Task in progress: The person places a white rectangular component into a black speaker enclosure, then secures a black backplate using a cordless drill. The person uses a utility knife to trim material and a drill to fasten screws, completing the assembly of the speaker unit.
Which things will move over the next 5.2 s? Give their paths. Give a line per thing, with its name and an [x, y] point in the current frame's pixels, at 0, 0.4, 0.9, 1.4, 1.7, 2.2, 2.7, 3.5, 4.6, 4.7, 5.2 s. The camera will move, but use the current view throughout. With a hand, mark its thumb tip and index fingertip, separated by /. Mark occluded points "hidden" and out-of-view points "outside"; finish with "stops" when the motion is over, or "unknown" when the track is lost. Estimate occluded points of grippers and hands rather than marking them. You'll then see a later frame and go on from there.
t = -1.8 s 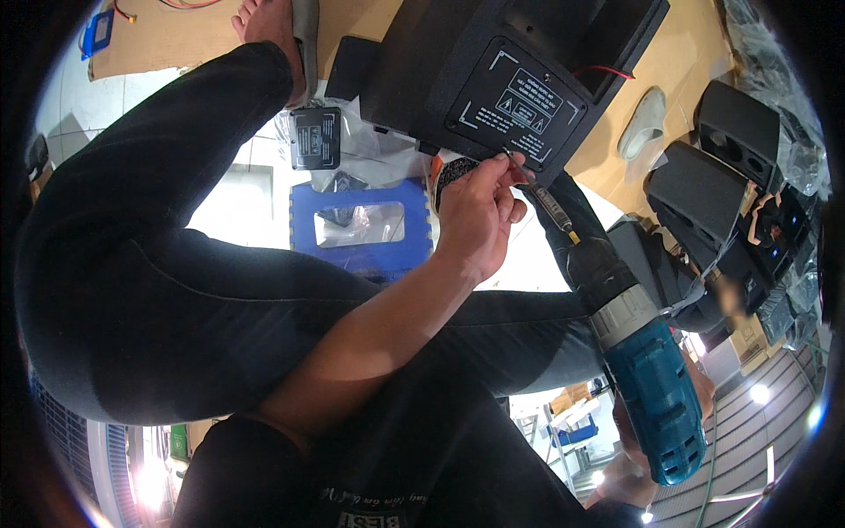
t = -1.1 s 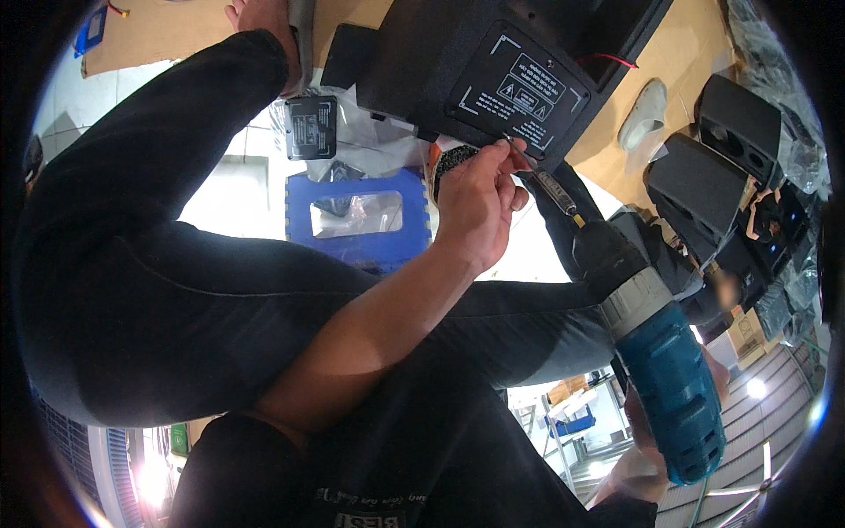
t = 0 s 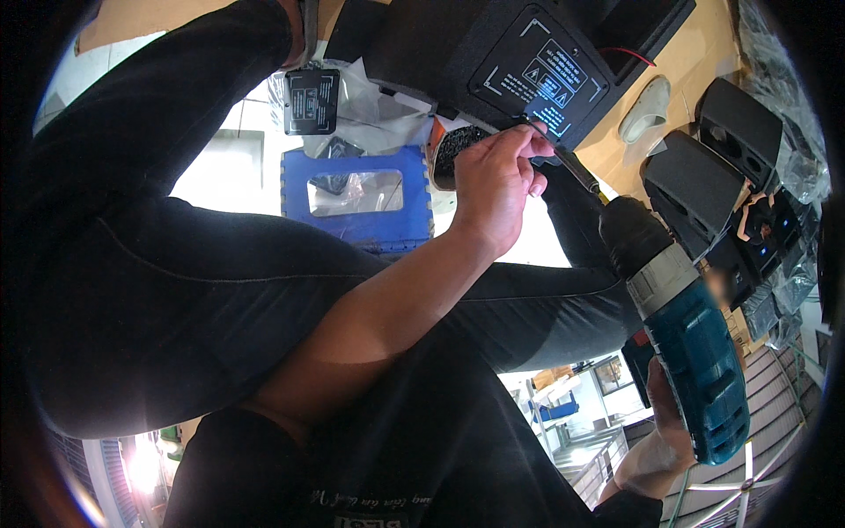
teal cordless drill: [676, 314] [681, 307] [685, 299] [691, 290] [690, 287] [670, 303] [679, 294] [702, 344] [686, 323] stops
left hand: [524, 128]/[541, 134] [525, 127]/[543, 133] [527, 129]/[545, 135] [531, 129]/[549, 137] [532, 147]/[546, 156] [528, 166]/[542, 170] [545, 161]/[553, 166] [526, 118]/[542, 117] [496, 101]/[522, 104] [494, 101]/[517, 100] [492, 99]/[512, 98]
right hand: [654, 373]/[692, 334] [658, 364]/[692, 329] [660, 360]/[690, 324] [665, 355]/[688, 324] [664, 353]/[684, 323] [667, 332]/[680, 301] [670, 317]/[681, 273] [653, 384]/[698, 340] [653, 373]/[690, 319] [650, 370]/[689, 316] [650, 377]/[694, 327]

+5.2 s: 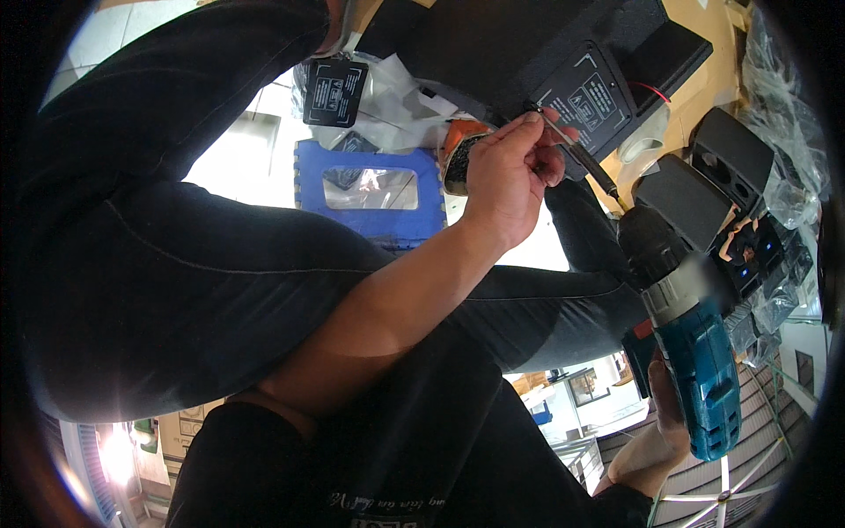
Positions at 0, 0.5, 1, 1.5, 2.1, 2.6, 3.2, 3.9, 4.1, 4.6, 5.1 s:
teal cordless drill: [685, 325] [693, 324] [701, 318] [700, 310] [679, 316] [718, 327] [644, 362] [621, 357] [620, 358] [644, 339] [648, 340]
left hand: [535, 116]/[552, 118] [536, 115]/[554, 121] [536, 113]/[555, 120] [553, 176]/[566, 174] [549, 191]/[567, 187] [570, 189]/[583, 193] [591, 168]/[606, 165] [590, 161]/[606, 172] [586, 167]/[600, 174] [574, 163]/[587, 167] [576, 163]/[588, 168]
right hand: [651, 371]/[690, 327] [660, 373]/[699, 328] [664, 370]/[704, 324] [674, 363]/[712, 315] [680, 321]/[704, 264] [713, 330]/[742, 287] [609, 379]/[632, 351] [594, 372]/[617, 345] [602, 373]/[626, 344] [623, 370]/[647, 337] [632, 368]/[658, 334]

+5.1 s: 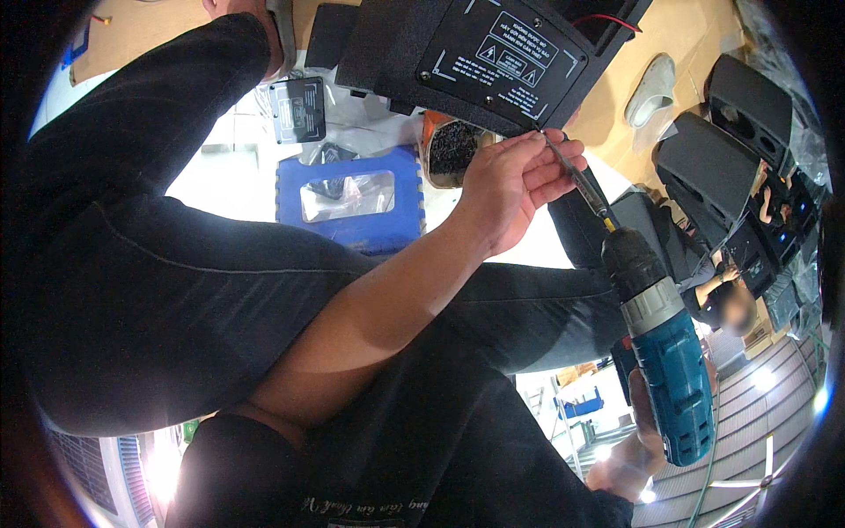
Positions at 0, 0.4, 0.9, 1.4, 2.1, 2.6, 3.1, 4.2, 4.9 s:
teal cordless drill: [661, 339] [672, 331] [684, 320] [692, 313] [686, 308] [684, 303] [710, 328] [647, 329] [648, 338]
left hand: [536, 132]/[559, 135] [535, 132]/[559, 136] [540, 137]/[565, 143] [549, 168]/[561, 176] [551, 170]/[564, 176] [550, 169]/[561, 174] [552, 192]/[549, 184] [766, 177]/[748, 174] [642, 203]/[635, 205]
right hand: [640, 376]/[674, 331] [647, 379]/[683, 331] [655, 375]/[696, 322] [655, 372]/[699, 313] [660, 371]/[708, 306] [663, 364]/[712, 295] [702, 360]/[752, 310] [603, 362]/[644, 303] [636, 357]/[660, 288]

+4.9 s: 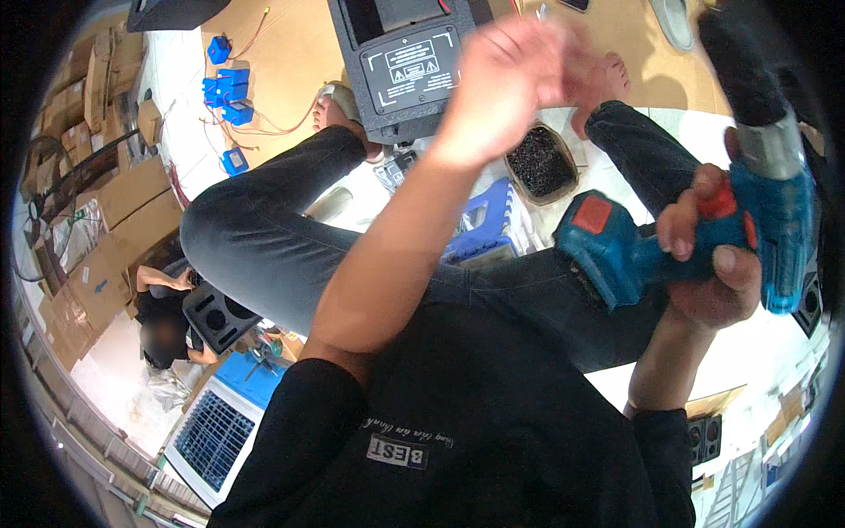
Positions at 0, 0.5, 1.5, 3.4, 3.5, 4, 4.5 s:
teal cordless drill: [739, 218] [756, 184] [742, 171] [651, 321] [605, 297] [635, 201] [696, 40]
left hand: [551, 59]/[568, 69] [536, 178]/[534, 172] [537, 182]/[541, 175] [387, 59]/[407, 54] [376, 53]/[390, 52] [473, 50]/[480, 49] [486, 41]/[498, 32]
right hand: [721, 252]/[714, 139] [740, 213]/[737, 155] [719, 217]/[702, 141] [576, 366]/[587, 292] [557, 359]/[575, 300] [618, 288]/[653, 161] [716, 133]/[716, 80]

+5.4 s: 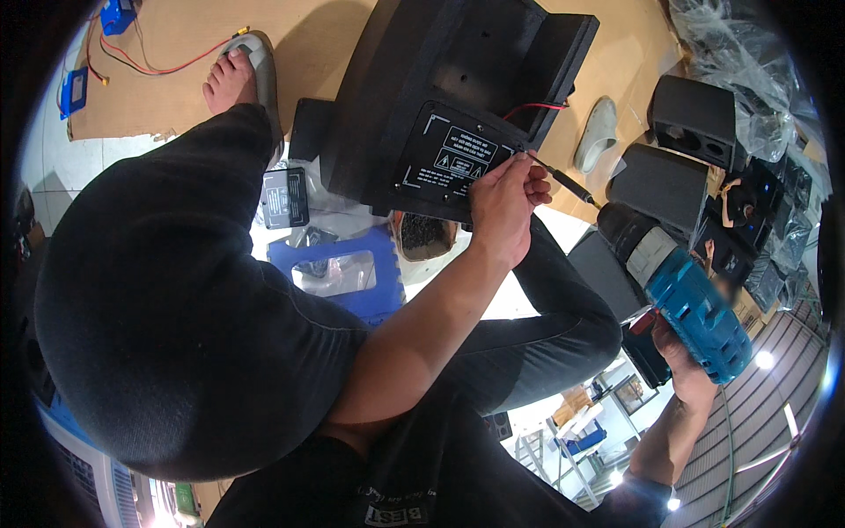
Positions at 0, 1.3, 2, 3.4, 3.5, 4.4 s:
teal cordless drill: [673, 284] [687, 269] [687, 264] [690, 250] [690, 251] [725, 270]
left hand: [522, 156]/[538, 157] [527, 154]/[540, 157] [534, 158]/[544, 162] [547, 163]/[562, 177] [551, 170]/[565, 188] [703, 323]/[698, 232]
right hand: [656, 332]/[680, 298] [667, 322]/[679, 278] [671, 308]/[676, 282] [680, 295]/[687, 268] [678, 297]/[684, 271] [692, 294]/[701, 251]

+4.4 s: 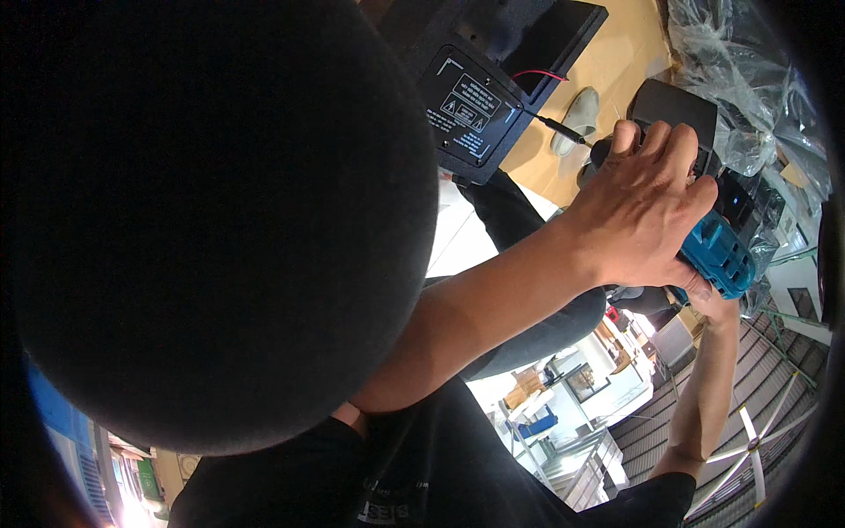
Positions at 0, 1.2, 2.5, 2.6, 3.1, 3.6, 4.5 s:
teal cordless drill: [706, 244] [684, 282] [682, 239] [684, 233] [687, 224] [697, 206] [694, 192]
left hand: [691, 285]/[688, 200] [498, 51]/[520, 50] [465, 65]/[487, 57] [465, 65]/[487, 56] [462, 62]/[486, 52] [461, 58]/[482, 51] [470, 62]/[492, 53]
right hand: [671, 268]/[681, 229] [644, 316]/[654, 277] [692, 273]/[672, 238] [669, 283]/[674, 237] [658, 280]/[674, 244] [669, 281]/[681, 236] [670, 268]/[678, 222]

